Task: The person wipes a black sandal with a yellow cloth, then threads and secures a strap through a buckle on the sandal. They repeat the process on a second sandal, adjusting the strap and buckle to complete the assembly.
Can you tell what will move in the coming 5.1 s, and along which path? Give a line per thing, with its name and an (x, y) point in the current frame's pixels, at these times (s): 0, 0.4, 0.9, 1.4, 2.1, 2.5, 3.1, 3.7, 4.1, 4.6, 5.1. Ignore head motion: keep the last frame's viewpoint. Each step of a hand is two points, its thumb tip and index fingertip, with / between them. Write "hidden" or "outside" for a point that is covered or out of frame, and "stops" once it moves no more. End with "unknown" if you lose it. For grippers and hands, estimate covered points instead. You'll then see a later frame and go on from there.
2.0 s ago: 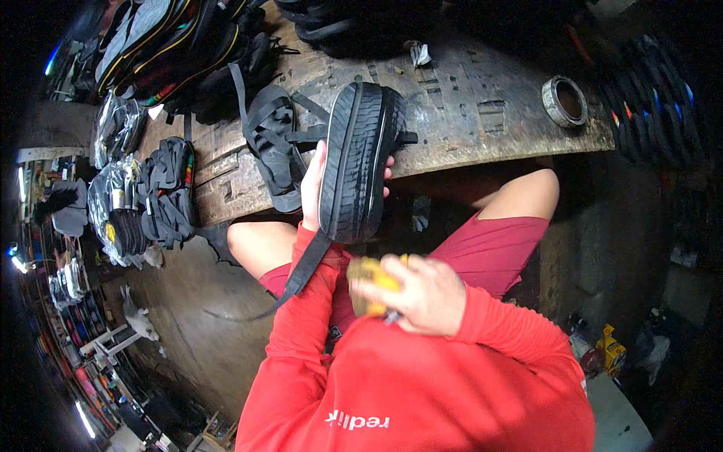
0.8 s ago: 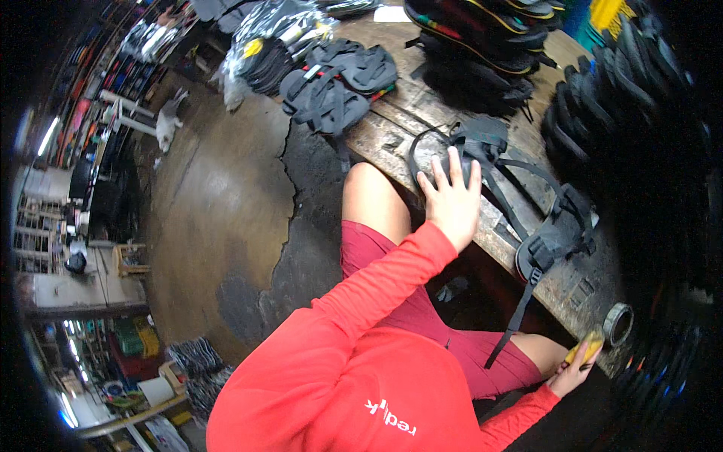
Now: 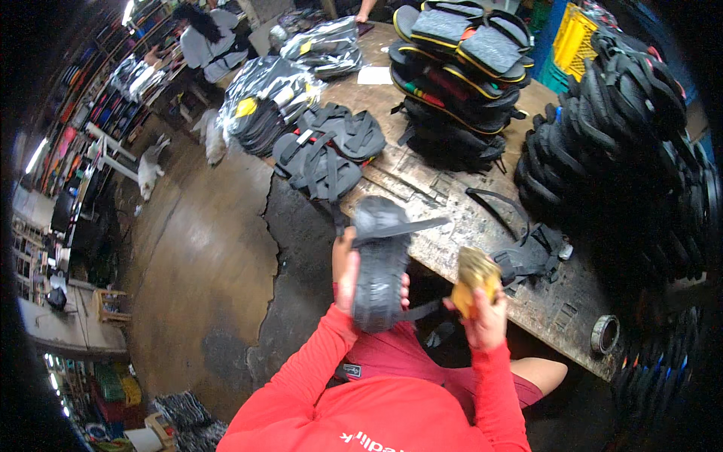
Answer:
black strap sandal: (528, 257) (528, 257) (528, 257) (528, 257) (528, 257) (528, 257) (528, 257) (528, 257) (528, 257) (528, 257) (544, 276)
black strap sandal: (378, 263) (397, 274) (450, 285) (450, 301) (446, 290) (444, 291) (444, 272) (442, 300) (461, 220) (460, 232) (460, 232)
yellow cloth: (474, 279) (515, 292) (514, 278) (522, 258) (503, 284) (481, 326) (455, 344) (523, 284) (573, 307) stops
left hand: (349, 251)/(399, 270) (370, 256)/(424, 273) (429, 259)/(467, 289) (430, 268)/(464, 303) (431, 260)/(469, 289) (422, 259)/(457, 283) (431, 234)/(466, 273) (434, 270)/(455, 288) (459, 244)/(452, 219) (486, 326)/(514, 315) (501, 338)/(522, 328)
right hand: (476, 290)/(482, 263) (508, 293)/(527, 274) (495, 301)/(522, 263) (512, 273)/(524, 239) (498, 310)/(501, 276) (468, 346)/(474, 310) (438, 373)/(453, 340) (499, 306)/(525, 273) (558, 308)/(583, 294) (529, 347)/(539, 346) (535, 345)/(539, 341)

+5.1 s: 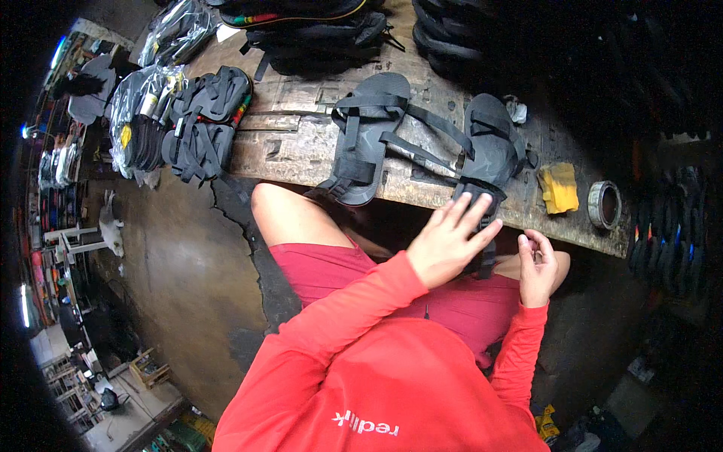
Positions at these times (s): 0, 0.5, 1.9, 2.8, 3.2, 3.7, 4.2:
black strap sandal: (366, 138) (364, 148) (386, 137) (387, 140) (385, 140) (384, 139) (386, 147)
small black thread snips: (537, 255) (422, 242) (462, 184) (511, 235) (445, 191) (442, 191) (531, 227)
left hand: (471, 244)/(493, 225) (375, 227)/(354, 211) (414, 211)/(437, 186) (427, 197)/(423, 195) (428, 197)/(424, 195) (425, 194)/(421, 194) (451, 272)/(455, 270)
right hand: (521, 238)/(525, 231) (402, 234)/(390, 200) (424, 170)/(422, 151) (491, 244)/(504, 216) (465, 199)/(457, 179) (461, 199)/(454, 183) (510, 218)/(517, 211)

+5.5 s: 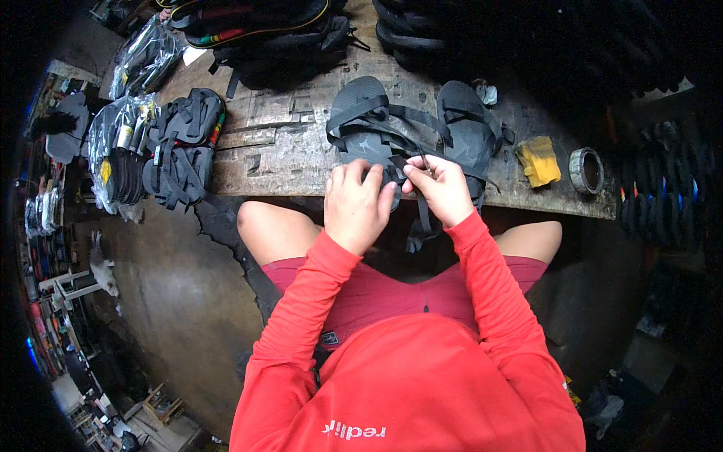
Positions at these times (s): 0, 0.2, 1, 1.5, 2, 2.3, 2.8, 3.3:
black strap sandal: (363, 140) (365, 148) (363, 145) (366, 143) (363, 141) (358, 140) (342, 125) (342, 125)
small black thread snips: (426, 165) (427, 169) (382, 199) (381, 179) (431, 177) (465, 176) (525, 177) (486, 224)
left hand: (388, 188)/(377, 170) (378, 190)/(367, 185) (346, 174)/(346, 175) (317, 194)/(314, 200) (279, 238)/(273, 246) (279, 233)/(271, 245) (370, 265)/(359, 260) (432, 235)/(459, 205)
right hand: (408, 169)/(405, 172) (408, 172)/(406, 170) (376, 202)/(365, 189) (364, 196)/(363, 188) (371, 201)/(359, 181) (358, 201)/(363, 185) (494, 149)/(492, 138) (462, 227)/(477, 209)

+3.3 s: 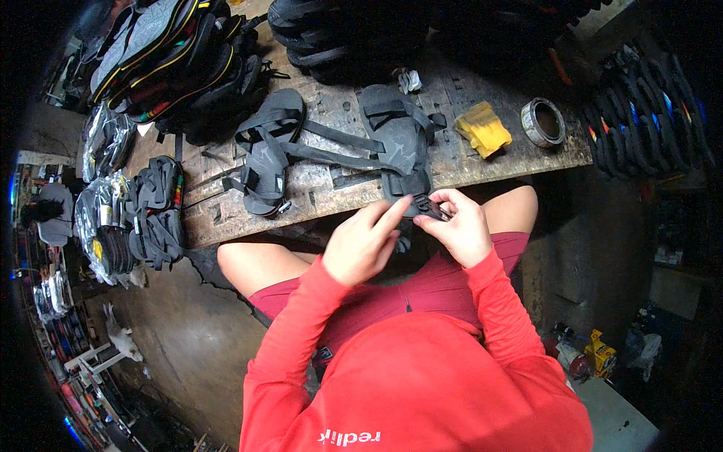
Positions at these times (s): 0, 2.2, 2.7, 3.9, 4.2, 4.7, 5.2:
black strap sandal: (400, 149) (400, 149) (404, 141) (405, 131) (404, 129) (398, 133) (405, 145)
small black thread snips: (444, 210) (442, 189) (440, 196) (527, 218) (516, 224) (534, 223) (521, 219)
left hand: (390, 237)/(404, 201) (365, 121)/(373, 109) (418, 190)/(409, 185) (430, 182)/(415, 187) (430, 186)/(426, 168) (424, 199)/(427, 176) (304, 204)/(305, 193)
right hand: (418, 220)/(431, 198) (422, 184)/(426, 182) (425, 194)/(426, 173) (500, 215)/(499, 220) (499, 221)/(499, 224) (516, 219)/(516, 224) (504, 217)/(502, 220)

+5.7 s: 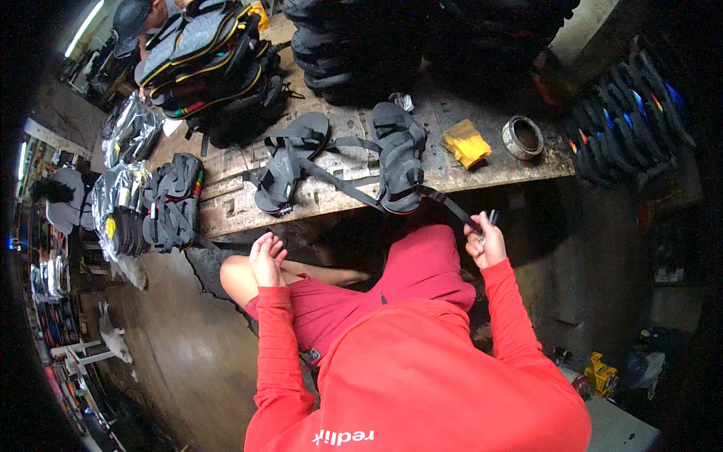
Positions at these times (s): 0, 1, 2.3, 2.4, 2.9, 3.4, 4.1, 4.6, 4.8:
wooden drawer: hidden (498, 215) (511, 233) stops
left hand: (270, 237)/(272, 232) (333, 221)/(338, 180) (462, 224)/(469, 217) (459, 237)/(460, 223) (454, 252)/(460, 249) (465, 207)/(461, 208) (466, 204)/(462, 203) (474, 204)/(483, 192) (476, 228)/(480, 225)
right hand: (486, 211)/(475, 218) (486, 247)/(486, 247) (478, 249)/(475, 243) (486, 252)/(483, 247) (471, 236)/(468, 230) (487, 236)/(487, 235) (480, 254)/(478, 242) (493, 252)/(494, 240) (484, 264)/(489, 255)

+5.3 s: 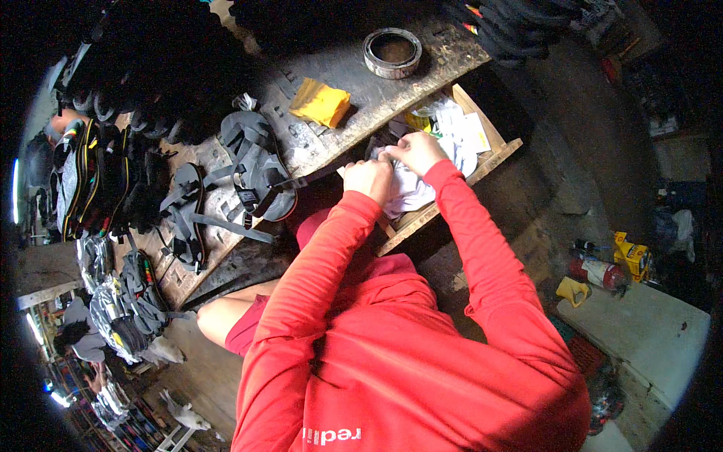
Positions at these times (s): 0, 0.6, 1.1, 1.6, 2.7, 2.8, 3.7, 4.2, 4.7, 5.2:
black strap sandal: (260, 165) (260, 165) (260, 165) (260, 165) (260, 165) (260, 165) (260, 165) (227, 178) (209, 185) (232, 173)
small black thread snips: hidden (408, 141) (423, 145) hidden (483, 162) (478, 160) (439, 184) (405, 205) (343, 170) (336, 194)
small black plastic buckles: hidden hidden (389, 155) (387, 166) (164, 234) (172, 230) (167, 245) (203, 238) (276, 226) (284, 229)
left hand: (383, 169)/(378, 168) (392, 173)/(395, 159) (383, 156)/(396, 142) (378, 150)/(379, 170) (157, 218)/(159, 227) (172, 223)/(169, 231) (164, 253)/(161, 236) (146, 264)/(145, 257) (266, 228)/(279, 212) (271, 235)/(278, 224)
right hand: (391, 148)/(402, 152) (408, 152)/(414, 154) (416, 154)/(416, 153) (463, 167)/(463, 162) (461, 161)/(454, 163) (463, 150)/(456, 149) (361, 161)/(358, 146) (384, 224)/(372, 199) (311, 171)/(309, 161) (310, 215)/(308, 212)

